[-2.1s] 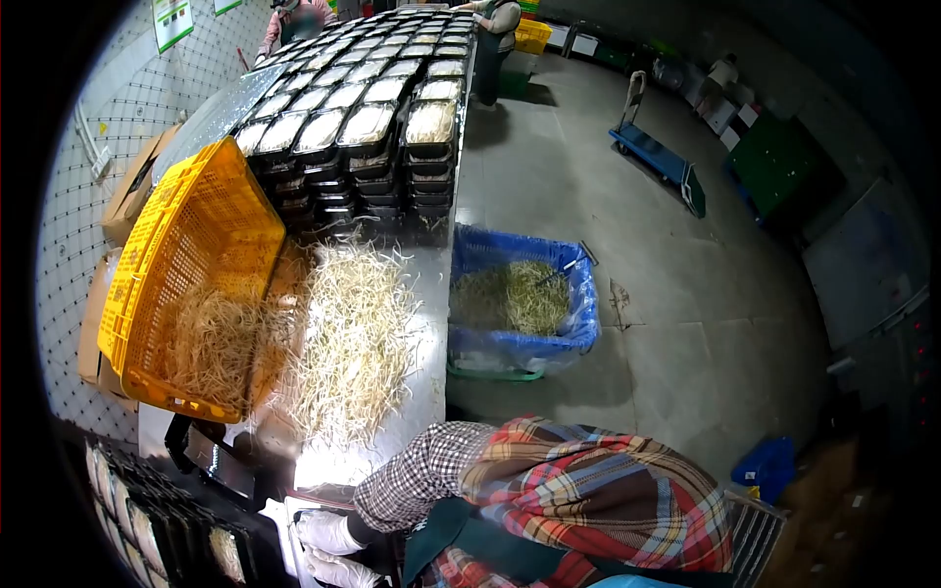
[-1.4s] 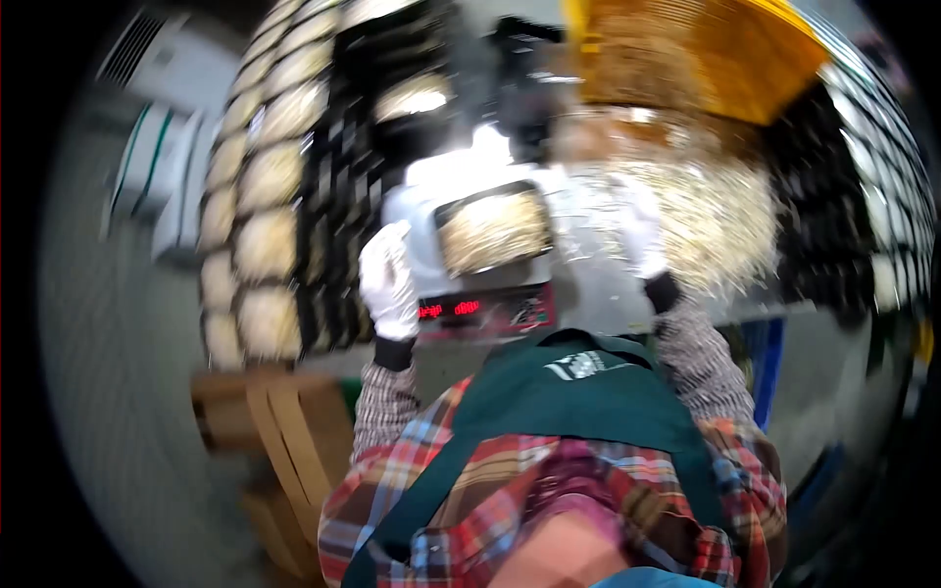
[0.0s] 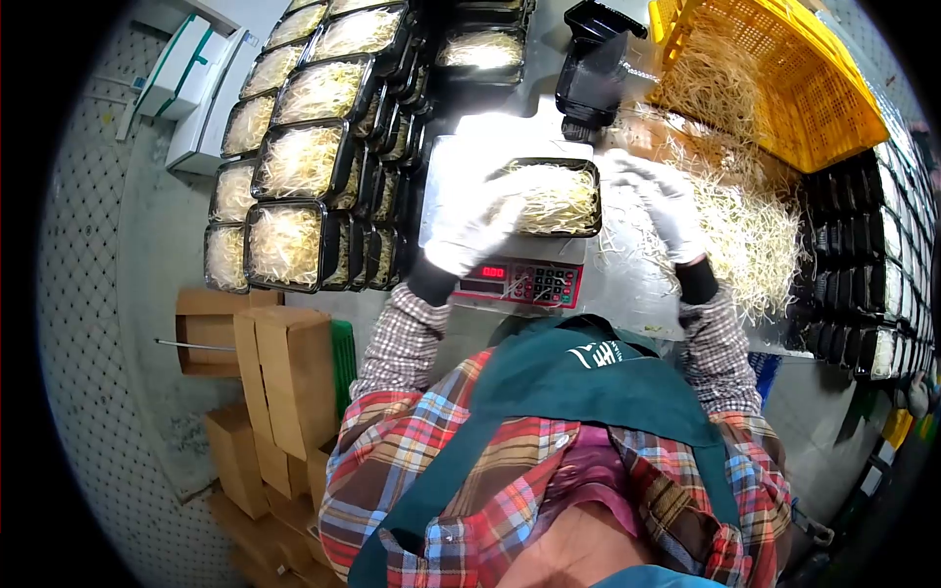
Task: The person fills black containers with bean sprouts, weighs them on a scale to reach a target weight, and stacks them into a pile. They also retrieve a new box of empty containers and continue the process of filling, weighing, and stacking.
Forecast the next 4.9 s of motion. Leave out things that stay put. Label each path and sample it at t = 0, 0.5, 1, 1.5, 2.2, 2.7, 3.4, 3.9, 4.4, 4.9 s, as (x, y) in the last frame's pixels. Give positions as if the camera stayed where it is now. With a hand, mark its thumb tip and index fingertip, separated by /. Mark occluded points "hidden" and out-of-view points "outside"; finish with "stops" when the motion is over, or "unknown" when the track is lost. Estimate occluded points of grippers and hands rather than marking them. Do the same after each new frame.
black container filled with bean sprouts: (547, 198) (547, 198) (547, 198) (547, 198) (547, 198) (545, 198) (539, 198) (512, 91) (473, 33) (473, 33)
clear plastic lid: hidden hidden (613, 65) (579, 82) (547, 191) (545, 195) (539, 196) (511, 87) (472, 27) (472, 27)
black plastic container: hidden hidden hidden hidden hidden hidden hidden hidden (585, 4) (617, 22)
left hand: (516, 199)/(523, 179) (546, 196)/(545, 166) (431, 205)/(423, 175) (370, 202)/(401, 172) (535, 157)/(528, 123) (544, 187)/(535, 160) (488, 162)/(490, 159) (468, 147)/(448, 126) (498, 135)/(500, 121) (599, 43)/(608, 34)
right hand: (625, 192)/(627, 160) (548, 181)/(544, 167) (641, 62)/(643, 62) (672, 146)/(660, 117) (590, 164)/(584, 157) (586, 165)/(587, 166) (584, 199)/(594, 192) (563, 104)/(560, 94) (554, 76)/(546, 69) (706, 358)/(705, 345)

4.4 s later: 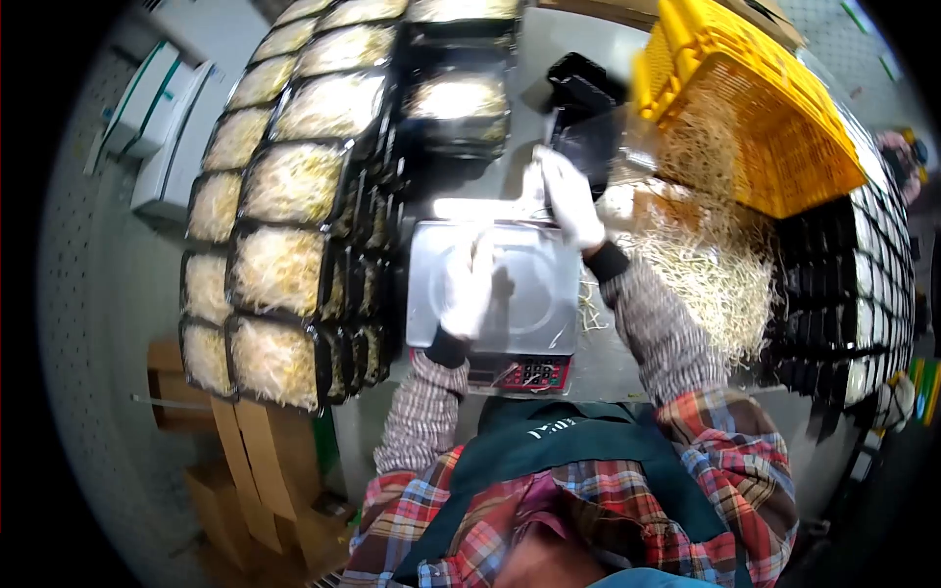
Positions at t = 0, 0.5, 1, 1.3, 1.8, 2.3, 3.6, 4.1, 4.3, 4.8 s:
black plastic container: (585, 81) (602, 82) (578, 78) (588, 28) (487, 260) (481, 274) stops
bunch of bean sprouts: hidden hidden hidden hidden hidden hidden hidden (706, 282) (704, 287) (692, 309)
left hand: (491, 240)/(492, 221) (582, 105)/(591, 93) (570, 90)/(570, 80) (600, 65)/(598, 55) (509, 300)/(504, 286) (715, 303)/(728, 255) (685, 246)/(683, 227) (683, 273)/(696, 251) (678, 284)/(691, 268) (662, 309)/(662, 297)
right hand: (548, 166)/(538, 156) (688, 423)/(687, 411) (663, 412)/(665, 402) (681, 402)/(693, 388) (743, 327)/(776, 328) (764, 290)/(774, 266) (719, 250)/(717, 210) (721, 284)/(728, 252) (723, 297)/(723, 267) (718, 319)/(715, 292)

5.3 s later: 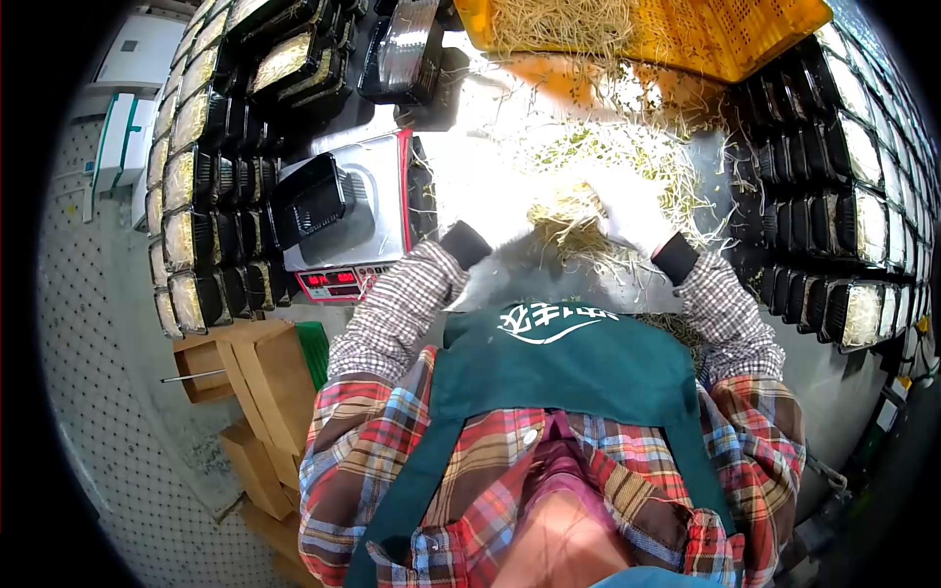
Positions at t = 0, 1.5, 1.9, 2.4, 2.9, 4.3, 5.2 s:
bunch of bean sprouts: (566, 209) (529, 190) (536, 223) (545, 218) (586, 177) (577, 181) (494, 181)
left hand: (538, 219)/(544, 190) (505, 209)/(496, 178) (517, 244)/(503, 202) (509, 228)/(506, 194) (506, 206)/(505, 188) (510, 188)/(508, 174) (498, 209)/(507, 198)
right hand: (603, 207)/(587, 176) (559, 203)/(537, 158) (561, 219)/(550, 177) (587, 214)/(566, 175) (654, 176)/(644, 142) (641, 179)/(617, 135) (506, 225)/(500, 167)

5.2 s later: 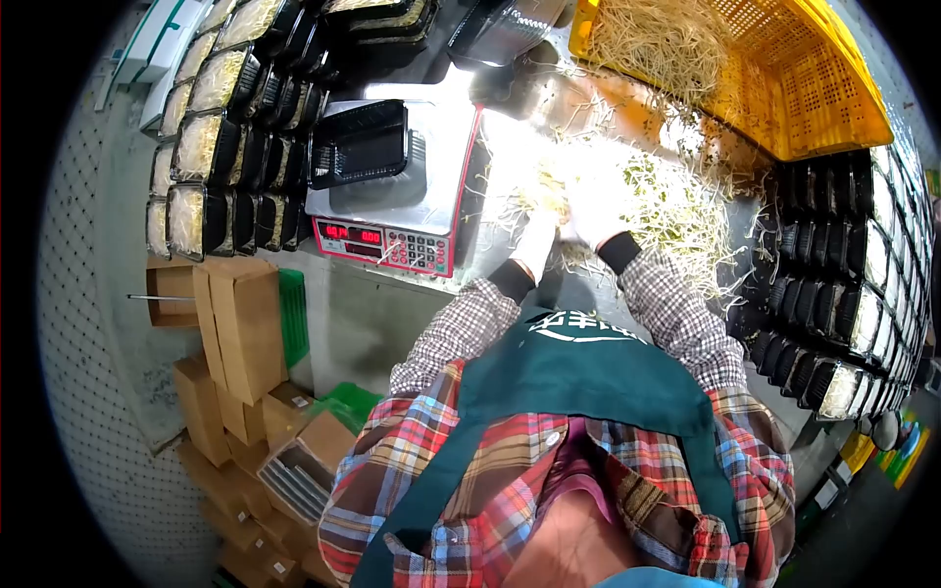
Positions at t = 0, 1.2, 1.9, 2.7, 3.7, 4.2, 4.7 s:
black plastic container: (360, 143) (436, 97) (457, 153) (367, 173) (356, 175) stops
bunch of bean sprouts: (556, 184) (646, 163) (449, 143) (400, 160) (428, 158) (397, 163) (409, 162)
left hand: (550, 211)/(557, 204) (383, 101)/(380, 70) (429, 161)/(432, 146) (326, 170)/(336, 136) (400, 172)/(401, 131) (354, 199)/(340, 133) (410, 184)/(408, 135)
right hand: (557, 231)/(569, 173) (655, 200)/(673, 145) (436, 156)/(409, 112) (417, 161)/(384, 116) (503, 142)/(503, 138) (410, 166)/(401, 133) (407, 172)/(402, 140)

